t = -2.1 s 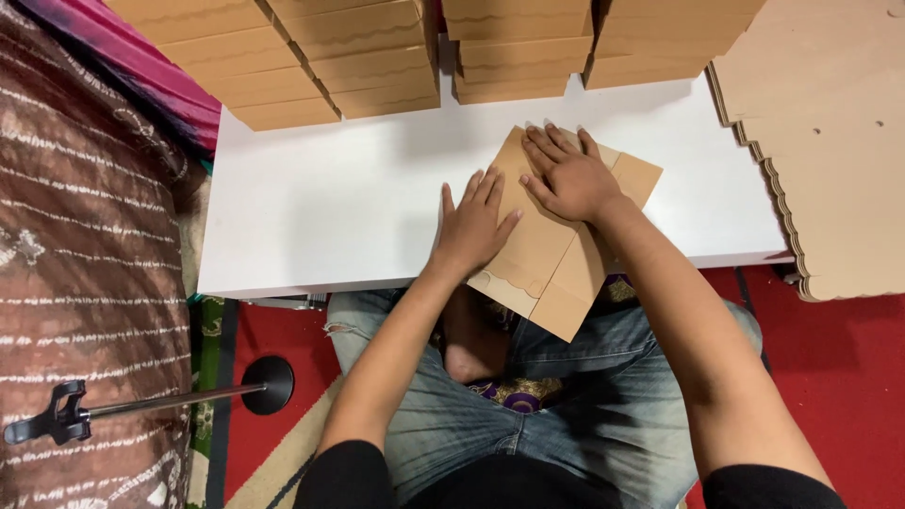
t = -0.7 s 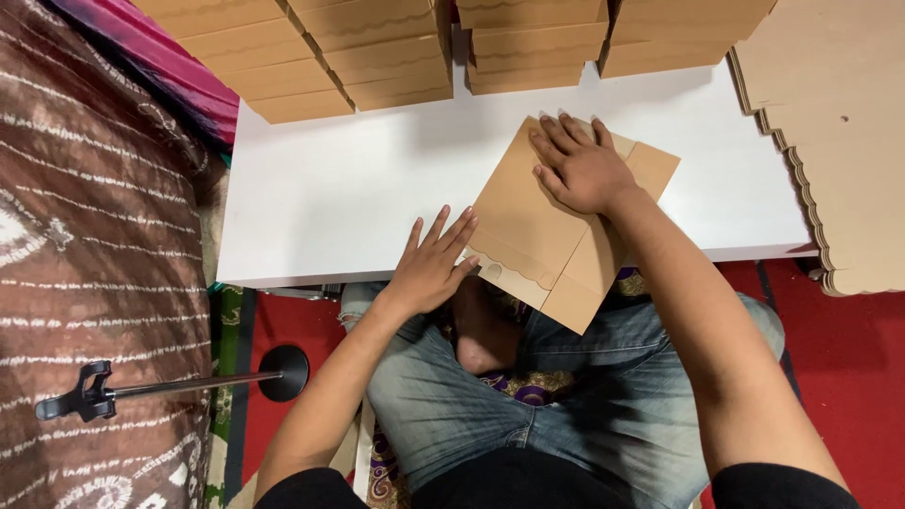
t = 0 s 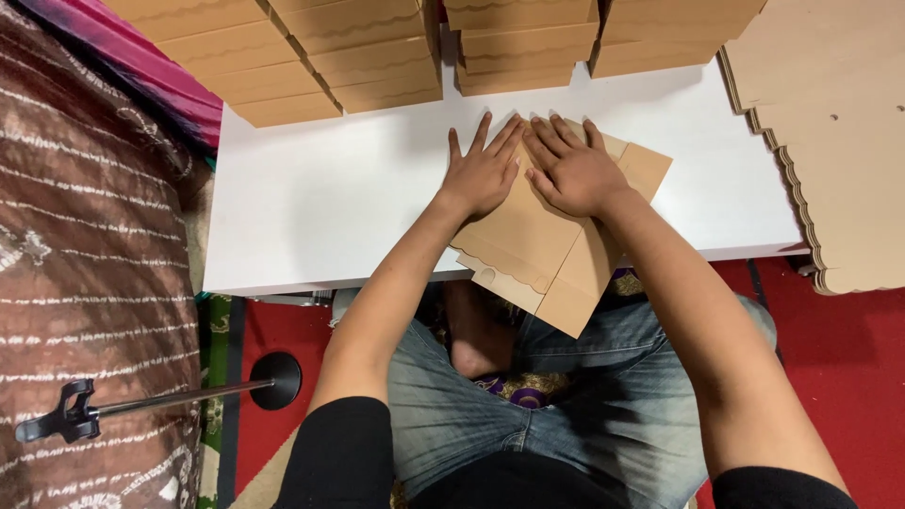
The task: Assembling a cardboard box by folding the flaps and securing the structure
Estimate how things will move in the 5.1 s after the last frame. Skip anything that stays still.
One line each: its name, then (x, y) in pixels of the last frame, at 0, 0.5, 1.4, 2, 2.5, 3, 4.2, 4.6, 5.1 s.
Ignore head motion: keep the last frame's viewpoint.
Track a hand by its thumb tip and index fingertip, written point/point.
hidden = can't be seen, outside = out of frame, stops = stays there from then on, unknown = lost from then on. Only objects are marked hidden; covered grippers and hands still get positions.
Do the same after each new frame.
left hand: (515, 160)/(522, 127) (498, 201)/(501, 166) (492, 226)/(485, 195) (512, 179)/(513, 145) (462, 245)/(462, 211) (480, 219)/(478, 187) (471, 269)/(466, 229) (494, 215)/(493, 180) (508, 190)/(511, 154)

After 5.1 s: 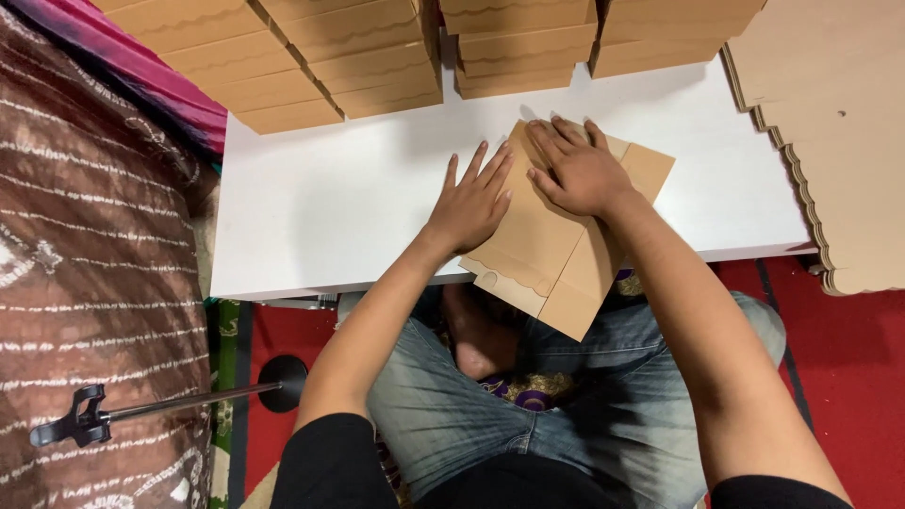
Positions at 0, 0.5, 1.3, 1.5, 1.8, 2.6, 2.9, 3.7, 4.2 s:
left hand: (509, 193)/(512, 158) (462, 257)/(471, 225) (518, 165)/(525, 135) (519, 175)/(523, 136) (502, 215)/(501, 176) (504, 223)/(496, 184) (525, 165)/(525, 133) (465, 275)/(467, 238) (507, 171)/(515, 138)

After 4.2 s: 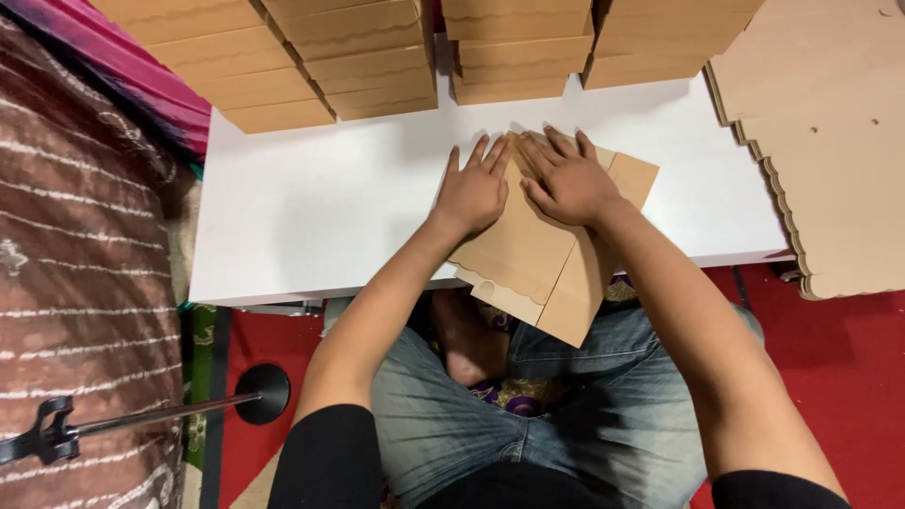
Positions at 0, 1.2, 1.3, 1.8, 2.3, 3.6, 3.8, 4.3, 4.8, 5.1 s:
left hand: (502, 178)/(509, 146) (470, 263)/(466, 232) (483, 237)/(480, 205) (517, 185)/(518, 149) (480, 273)/(468, 231) (498, 237)/(490, 199) (478, 267)/(469, 229) (484, 229)/(483, 203) (514, 184)/(515, 149) (498, 232)/(495, 195)
right hand: (524, 182)/(521, 141) (525, 180)/(522, 139) (524, 178)/(522, 137) (527, 177)/(530, 124) (528, 178)/(529, 129) (526, 177)/(527, 132) (527, 177)/(527, 135) (526, 177)/(523, 138) (527, 178)/(525, 137) (526, 176)/(523, 144)

